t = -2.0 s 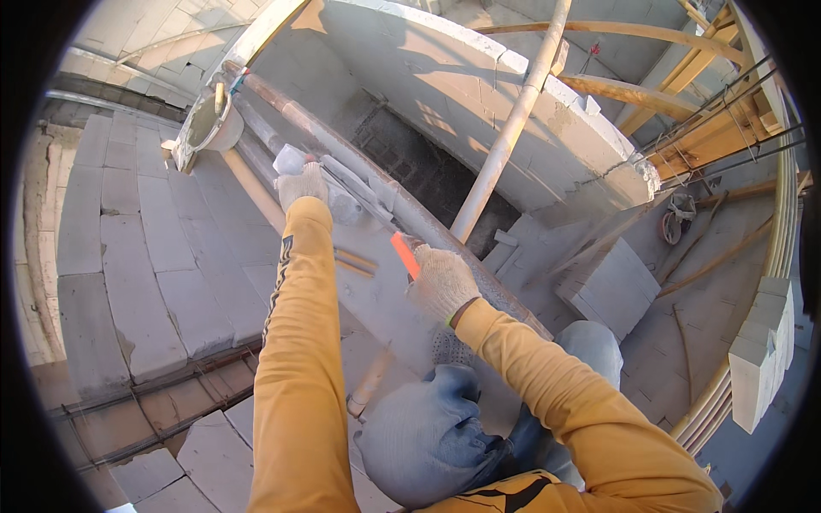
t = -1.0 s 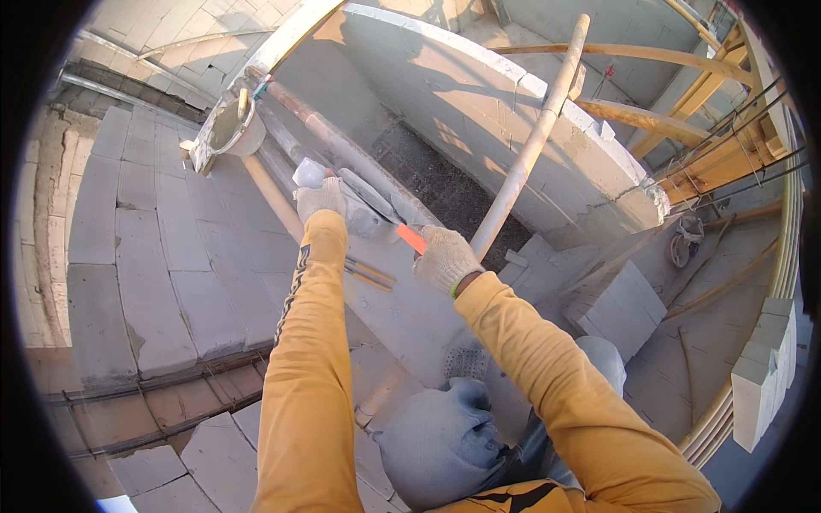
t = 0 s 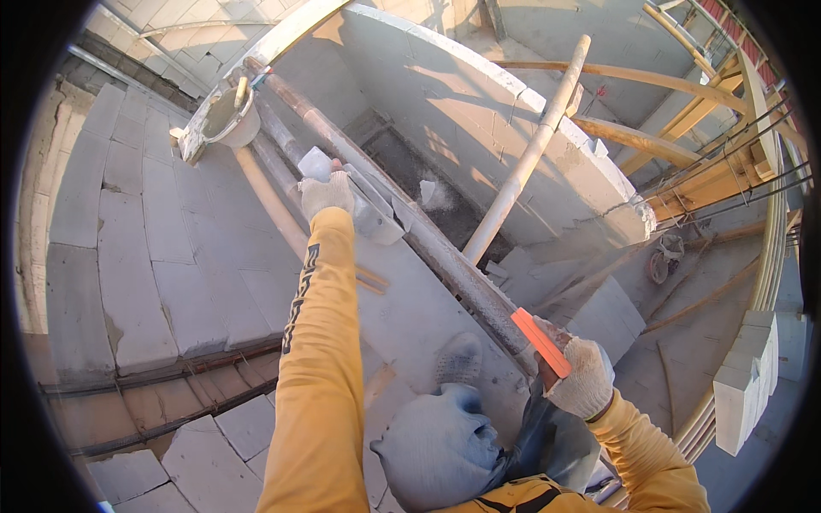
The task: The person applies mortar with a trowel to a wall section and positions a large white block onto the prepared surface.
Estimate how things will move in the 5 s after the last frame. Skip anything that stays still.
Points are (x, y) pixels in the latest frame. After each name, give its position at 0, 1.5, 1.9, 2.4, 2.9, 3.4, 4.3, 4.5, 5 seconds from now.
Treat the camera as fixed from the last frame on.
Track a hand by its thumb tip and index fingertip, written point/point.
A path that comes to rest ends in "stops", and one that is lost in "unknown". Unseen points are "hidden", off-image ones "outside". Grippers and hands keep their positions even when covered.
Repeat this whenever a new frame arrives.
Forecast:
white concrete block: (354, 203) (347, 202) (351, 197) (353, 194) (335, 200) (322, 194) (355, 240) (365, 246) (397, 243)
hand saw with orange handle: (475, 285) (414, 255) (397, 225) (395, 220) (402, 239) (411, 262) (445, 302) (469, 323) (507, 306)
left hand: (336, 160)/(315, 183) (331, 159)/(311, 183) (343, 156)/(319, 182) (344, 158)/(315, 176) (323, 157)/(301, 179) (311, 160)/(293, 182) (379, 262)/(346, 258) (412, 287)/(359, 271) (444, 286)/(396, 259)
right hand: (545, 356)/(539, 331) (439, 317)/(449, 294) (420, 268)/(428, 250) (416, 263)/(425, 254) (432, 285)/(436, 265) (441, 328)/(454, 308) (503, 380)/(507, 354) (528, 399)/(528, 369) (568, 402)/(571, 368)

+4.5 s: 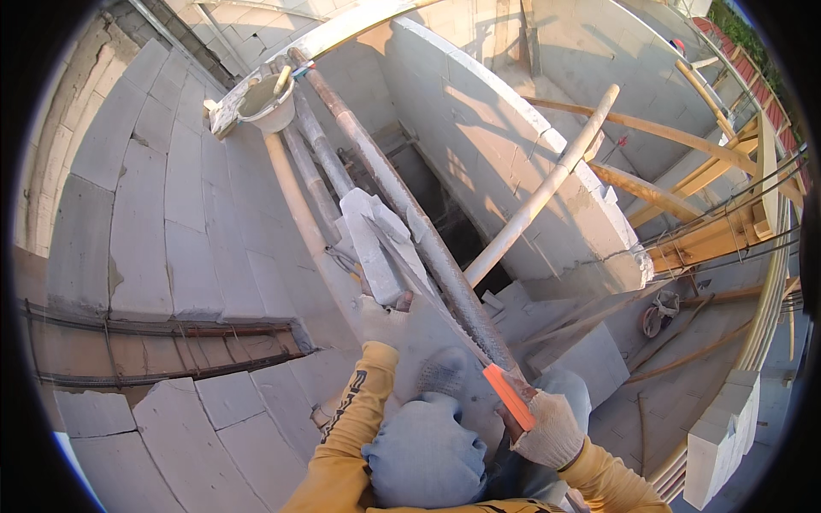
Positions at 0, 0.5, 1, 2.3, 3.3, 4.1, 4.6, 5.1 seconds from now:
white concrete block: (375, 248) (404, 251) (402, 250) (391, 244) (385, 253) (388, 253) stops
hand saw with orange handle: (459, 333) (498, 320) (453, 305) (432, 254) (455, 324) (450, 317) (432, 280) (426, 262)
left hand: (411, 294)/(364, 271) (441, 299)/(400, 266) (388, 222)/(381, 237) (385, 222)/(377, 230) (373, 224)/(368, 232) (378, 220)/(368, 234) (378, 218)/(368, 232) (383, 217)/(375, 229)
right hand: (504, 413)/(508, 385) (542, 418)/(549, 387) (481, 373)/(490, 362) (448, 314)/(455, 299) (480, 382)/(485, 376) (471, 379)/(479, 364) (459, 340)/(464, 321) (453, 316)/(458, 312)

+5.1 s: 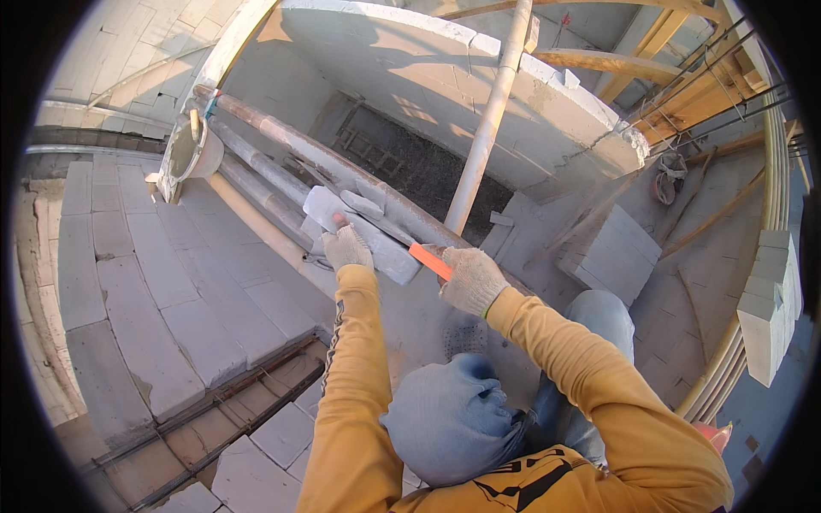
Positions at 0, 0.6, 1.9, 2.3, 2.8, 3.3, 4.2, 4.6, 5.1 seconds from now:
white concrete block: (363, 235) (367, 235) (371, 233) (366, 235) (364, 240) (365, 230) (348, 267) (313, 286) (289, 427)
hand saw with orange handle: (398, 236) (439, 222) (401, 230) (396, 232) (434, 263) (537, 225) (622, 412) (637, 413) (678, 448)
left hand: (337, 210)/(340, 222) (333, 211)/(336, 223) (335, 203)/(334, 216) (330, 208)/(333, 220) (331, 217)/(332, 227) (344, 216)/(319, 232) (340, 267)/(332, 263) (311, 298)/(293, 299) (288, 453)/(260, 420)
right hand: (448, 278)/(452, 271) (505, 278)/(495, 250) (448, 259)/(449, 254) (442, 272)/(446, 259) (486, 308)/(489, 297) (590, 306)/(587, 278) (564, 436)/(573, 428) (606, 434)/(608, 428) (742, 427)/(744, 401)

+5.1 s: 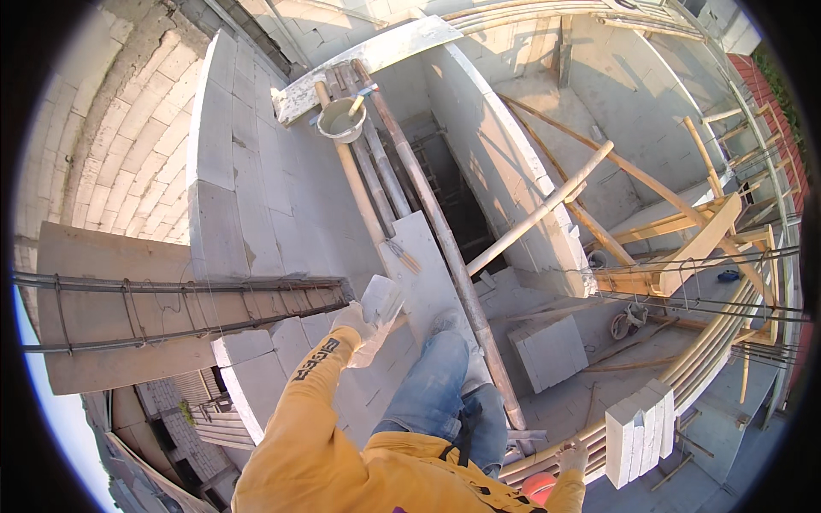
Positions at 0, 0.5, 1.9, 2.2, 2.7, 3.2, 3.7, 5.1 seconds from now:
white concrete block: (377, 317) (337, 375) (305, 320) (301, 304) (303, 288) (294, 219) (304, 211) (278, 173)
mortar bucket with trowel inside: (343, 121) (343, 121) (343, 121) (343, 121) (343, 121) (343, 121) (343, 121) (371, 41)
left hand: (373, 327)/(356, 309) (339, 385)/(319, 372) (307, 326)/(290, 333) (299, 308)/(285, 320) (301, 287)/(281, 313) (295, 223)/(281, 238) (303, 208)/(289, 221) (277, 169)/(261, 186)
right hand: (567, 448)/(573, 436) (589, 397)/(590, 385) (584, 225)/(579, 213) (600, 184)/(596, 179) (486, 72)/(490, 72) (347, 97)/(351, 96) (334, 153)/(340, 152) (380, 32)/(382, 34)

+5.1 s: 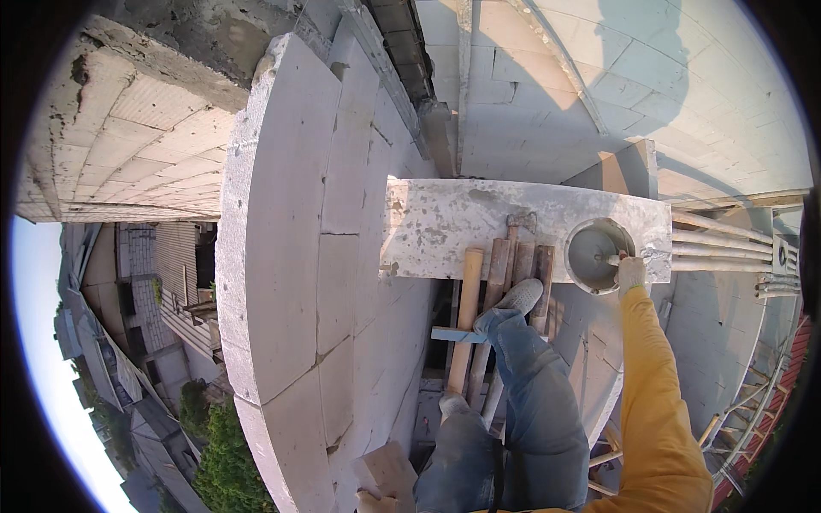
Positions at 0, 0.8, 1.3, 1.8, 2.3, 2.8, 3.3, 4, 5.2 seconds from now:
white concrete block: (386, 475) (392, 374) (222, 289) (234, 252) (305, 223) (207, 244) (205, 224) (214, 221) (199, 212)
mortar bucket with trowel inside: (599, 254) (600, 234) stops
left hand: (390, 488)/(364, 481) (397, 405)/(348, 392) (198, 329)/(164, 304) (152, 267)/(182, 252) (203, 248)/(238, 232) (172, 258)/(153, 244) (169, 236)/(154, 222) (169, 237)/(157, 217) (158, 179)/(160, 157)
right hand: (622, 257)/(620, 258) (648, 299)/(646, 293) (706, 306)/(699, 302) (690, 336)/(684, 334) (671, 204)/(661, 194) (681, 264)/(669, 255) (672, 258)/(662, 250) (665, 240)/(660, 239) (643, 171)/(628, 165)

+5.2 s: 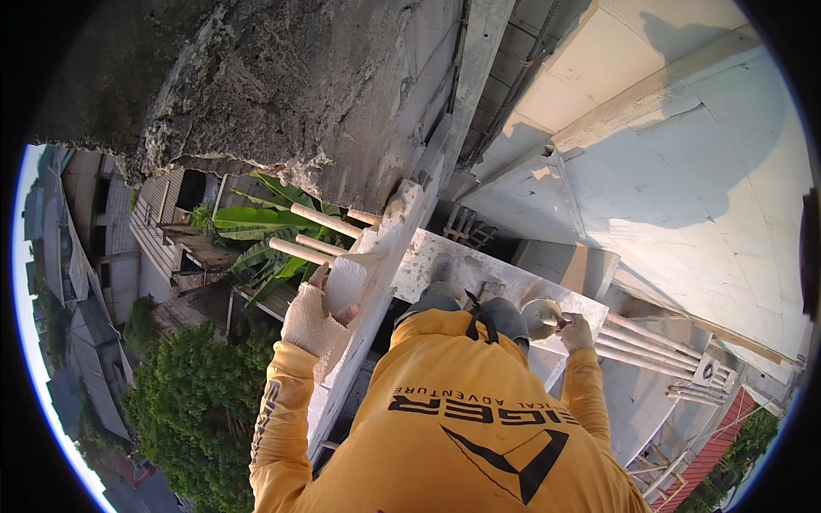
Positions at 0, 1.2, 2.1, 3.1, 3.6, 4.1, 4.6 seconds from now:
white concrete block: (346, 301) (337, 316) stops
left hand: (358, 311)/(327, 266) (456, 228)/(442, 222) (446, 125)/(444, 125) (505, 187)/(501, 171) (441, 269)/(432, 258) (366, 366)/(361, 367) (349, 363)/(324, 363)
right hand: (566, 323)/(562, 314) (478, 124)/(471, 126) (466, 100)/(464, 90) (484, 119)/(487, 121) (503, 76)/(501, 77) (508, 52)/(505, 48) (516, 51)/(515, 55)

